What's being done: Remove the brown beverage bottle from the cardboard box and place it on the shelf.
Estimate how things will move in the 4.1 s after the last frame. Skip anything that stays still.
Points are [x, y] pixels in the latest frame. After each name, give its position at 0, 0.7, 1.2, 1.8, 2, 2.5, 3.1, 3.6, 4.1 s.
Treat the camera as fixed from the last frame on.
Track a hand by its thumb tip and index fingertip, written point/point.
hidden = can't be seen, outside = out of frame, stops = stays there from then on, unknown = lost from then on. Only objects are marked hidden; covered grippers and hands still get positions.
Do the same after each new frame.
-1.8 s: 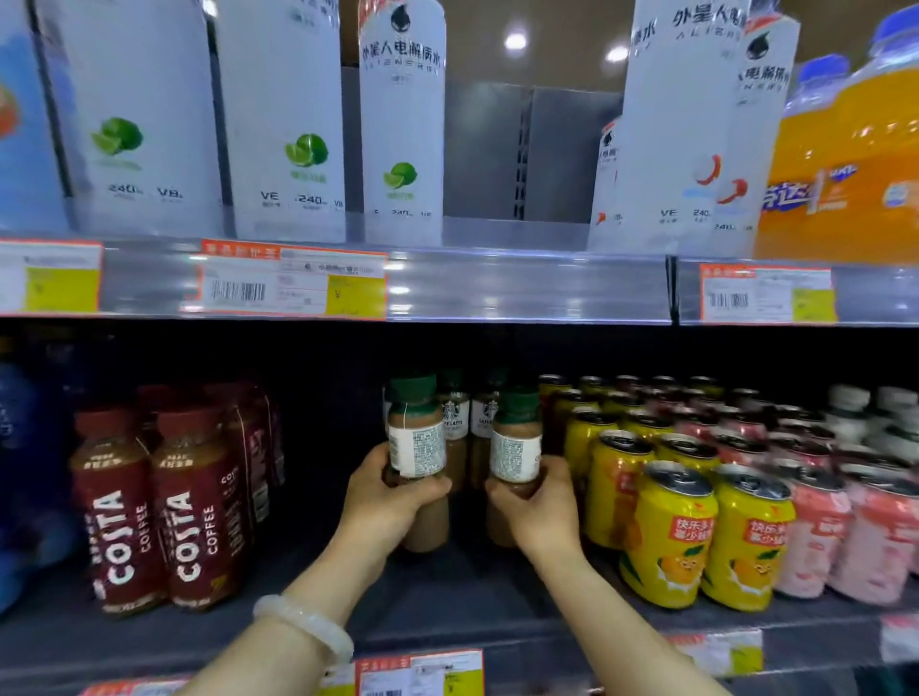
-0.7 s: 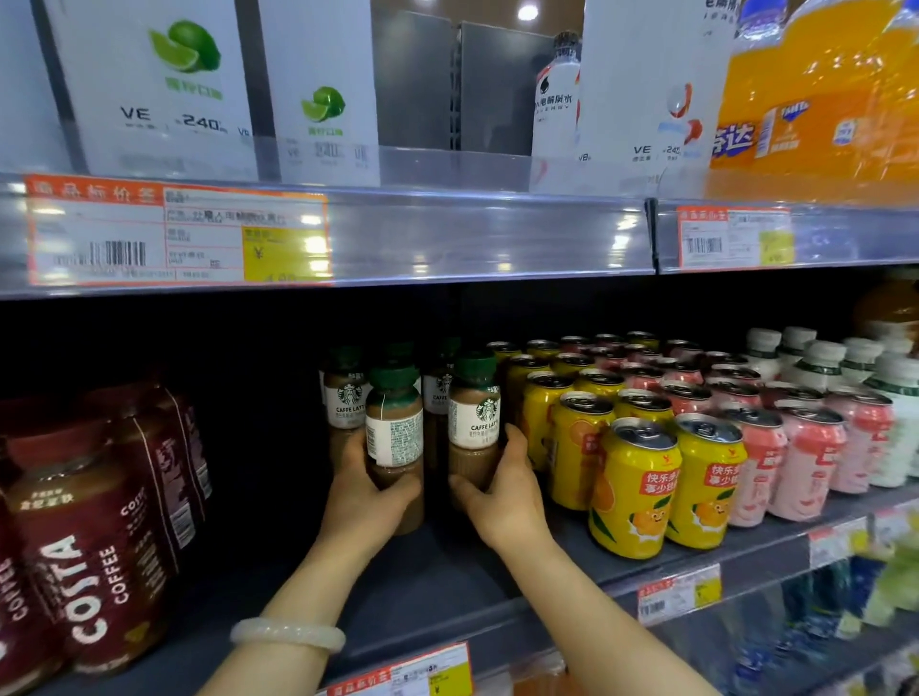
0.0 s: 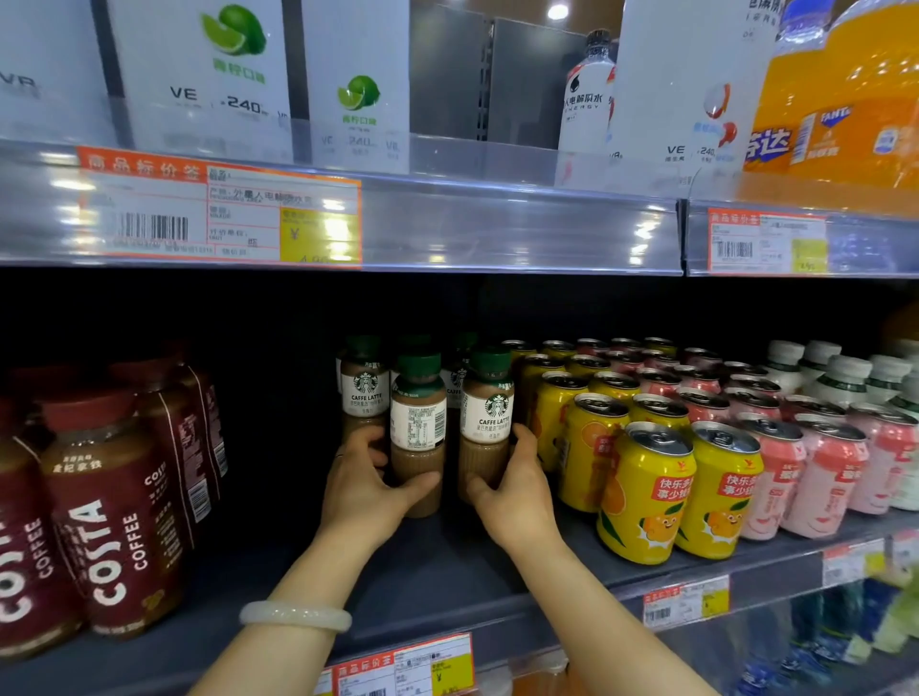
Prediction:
left hand: [430, 478]/[387, 427] [440, 478]/[403, 433] [442, 468]/[397, 441] [433, 466]/[396, 439] [427, 467]/[396, 439] [425, 467]/[398, 440] [444, 452]/[420, 418] outside outside
right hand: [470, 477]/[507, 417] [468, 477]/[501, 423] [464, 471]/[499, 427] [474, 470]/[504, 421] [473, 465]/[503, 423] [467, 468]/[493, 426] [510, 487]/[526, 447] outside outside

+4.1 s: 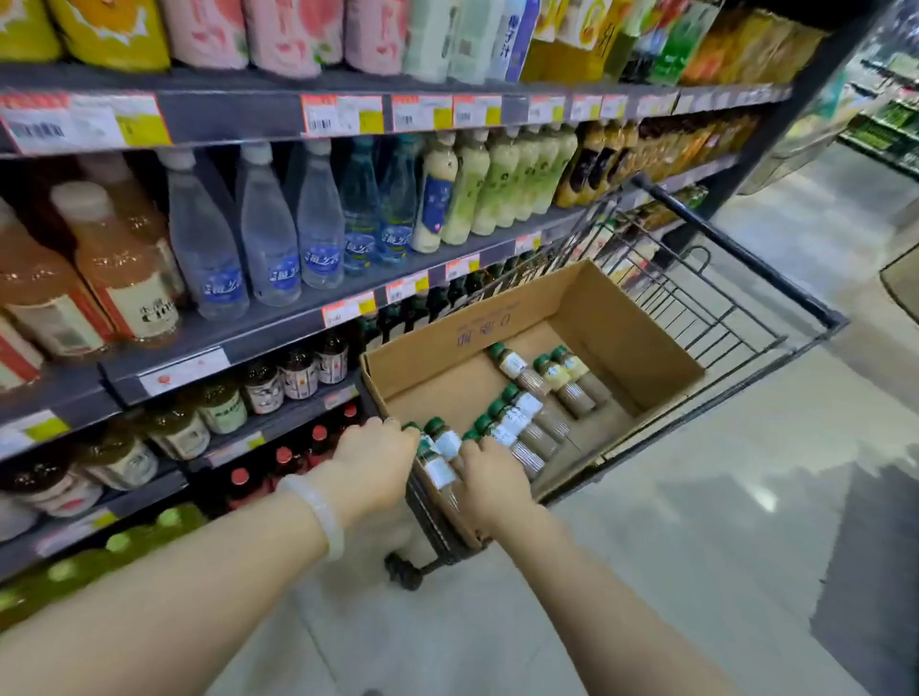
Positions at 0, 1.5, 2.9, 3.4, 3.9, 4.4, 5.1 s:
brown Starbucks latte bottle with green cap: hidden [437, 478] [349, 402] outside hidden hidden outside
brown Starbucks latte bottle with green cap: [449, 446] [449, 446] [407, 357] outside hidden outside outside
left hand: [395, 461]/[402, 437] [458, 480]/[423, 486] [392, 409]/[336, 399] outside unknown
right hand: [456, 476]/[465, 450] [488, 442]/[481, 432] [390, 379]/[398, 336] outside unknown

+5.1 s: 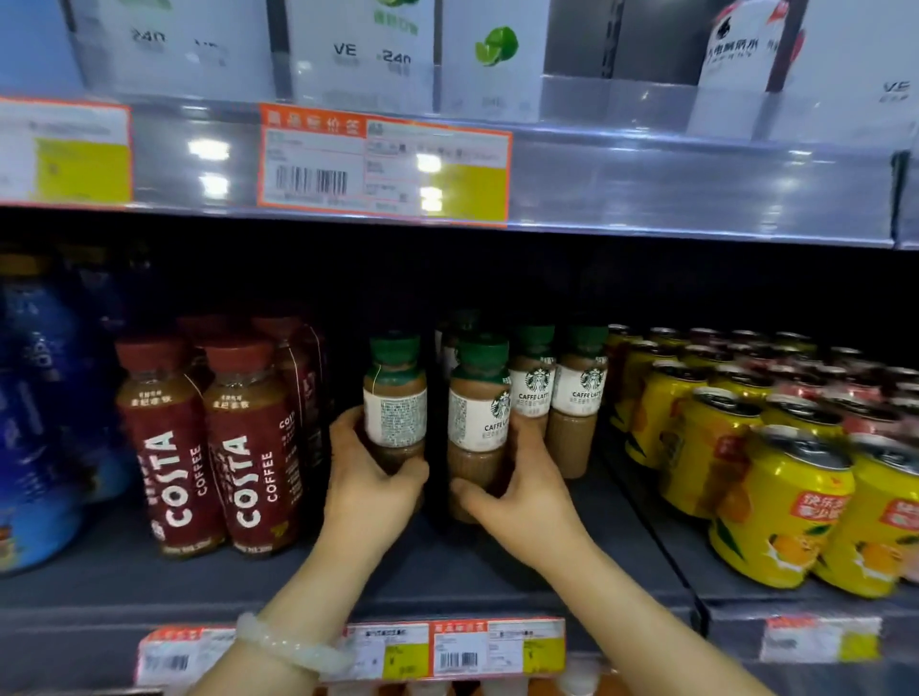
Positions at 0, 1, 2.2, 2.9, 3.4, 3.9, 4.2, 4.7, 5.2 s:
brown Starbucks latte bottle with green cap: [395, 420] [402, 397] [405, 399] [412, 393] [416, 395] [419, 396] [422, 393] [439, 412] [439, 412]
brown Starbucks latte bottle with green cap: [478, 426] [456, 402] [465, 395] [474, 392] [473, 394] [474, 395] [474, 393] [471, 402] [471, 402]
left hand: [417, 460]/[372, 401] [418, 460]/[387, 405] [424, 460]/[387, 407] [427, 450]/[391, 402] [427, 457]/[396, 399] [432, 458]/[401, 401] [436, 463]/[395, 397] [576, 530]/[585, 452] outside
right hand: [453, 485]/[483, 409] [439, 459]/[472, 443] [442, 447]/[474, 443] [449, 452]/[455, 439] [447, 462]/[441, 424] [443, 465]/[440, 437] [442, 472]/[443, 450] [580, 537]/[590, 517] outside

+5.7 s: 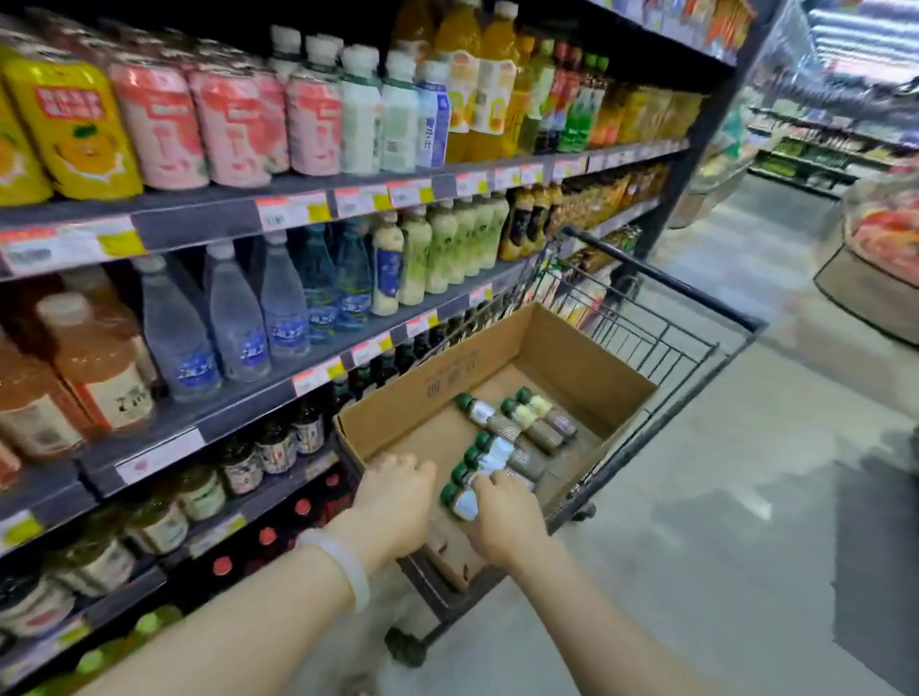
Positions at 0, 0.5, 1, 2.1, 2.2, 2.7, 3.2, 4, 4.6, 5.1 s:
brown Starbucks latte bottle with green cap: hidden [430, 501] [415, 503] [430, 466] [426, 441] [287, 399] outside outside outside outside
brown Starbucks latte bottle with green cap: [465, 507] [465, 507] [478, 496] [455, 449] [453, 427] [335, 375] outside outside outside outside
left hand: [416, 505]/[420, 476] [424, 470]/[419, 449] [442, 506]/[426, 506] [442, 455]/[427, 464] [438, 433]/[423, 437] [316, 394]/[286, 380] outside outside outside outside
right hand: [473, 513]/[477, 487] [489, 463]/[493, 454] [494, 504]/[488, 507] [461, 467]/[445, 453] [452, 450]/[439, 431] [333, 408]/[312, 370] outside outside outside outside

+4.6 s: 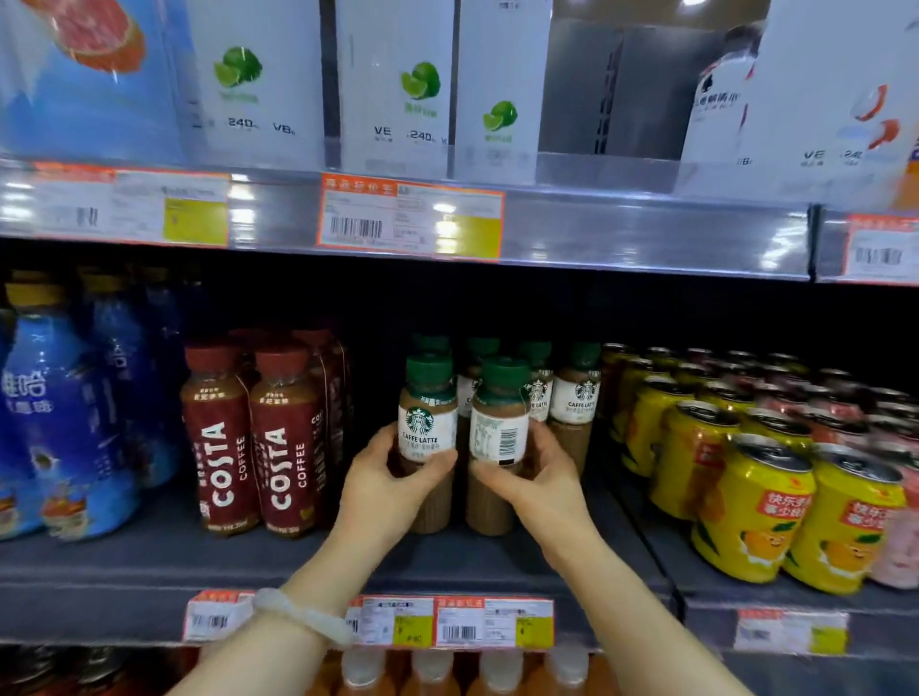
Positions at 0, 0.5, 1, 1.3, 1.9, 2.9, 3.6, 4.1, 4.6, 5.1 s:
brown Starbucks latte bottle with green cap: [497, 445] [497, 443] [488, 439] [485, 436] [483, 433] [483, 430] [482, 420] stops
left hand: [451, 452]/[429, 419] [450, 480]/[408, 433] [445, 484]/[411, 434] [447, 478]/[408, 430] [434, 487]/[389, 449] [436, 483]/[394, 451] [482, 536]/[479, 473] outside outside outside
right hand: [470, 469]/[494, 420] [462, 482]/[523, 411] [470, 475]/[517, 418] [469, 477]/[513, 428] [475, 478]/[507, 441] [480, 474]/[511, 442] [539, 529]/[553, 494] outside outside outside

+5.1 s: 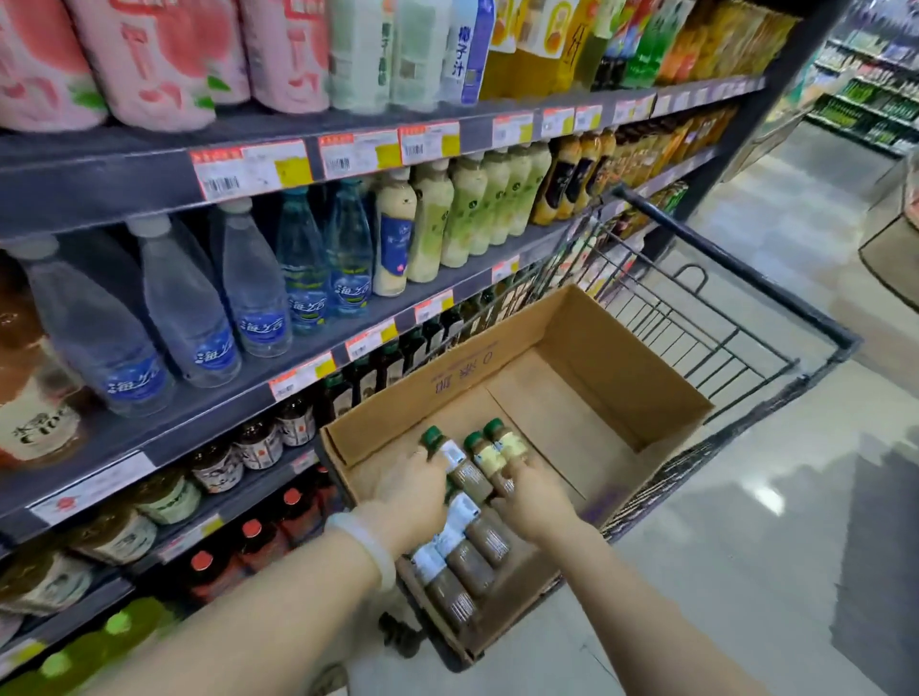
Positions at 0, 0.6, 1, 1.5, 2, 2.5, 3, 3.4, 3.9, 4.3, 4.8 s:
brown Starbucks latte bottle with green cap: [459, 554] [459, 554] [448, 544] [446, 510] [355, 417] hidden hidden hidden hidden hidden hidden
brown Starbucks latte bottle with green cap: [478, 528] [478, 528] [465, 513] [472, 485] [404, 384] hidden hidden hidden outside outside outside
left hand: [439, 495]/[438, 463] [480, 535]/[458, 532] [473, 534]/[462, 544] [470, 512]/[437, 502] [395, 435]/[339, 398] unknown
right hand: [496, 493]/[506, 471] [486, 529]/[490, 502] [470, 534]/[476, 512] [477, 503]/[469, 484] [405, 433]/[395, 388] outside unknown

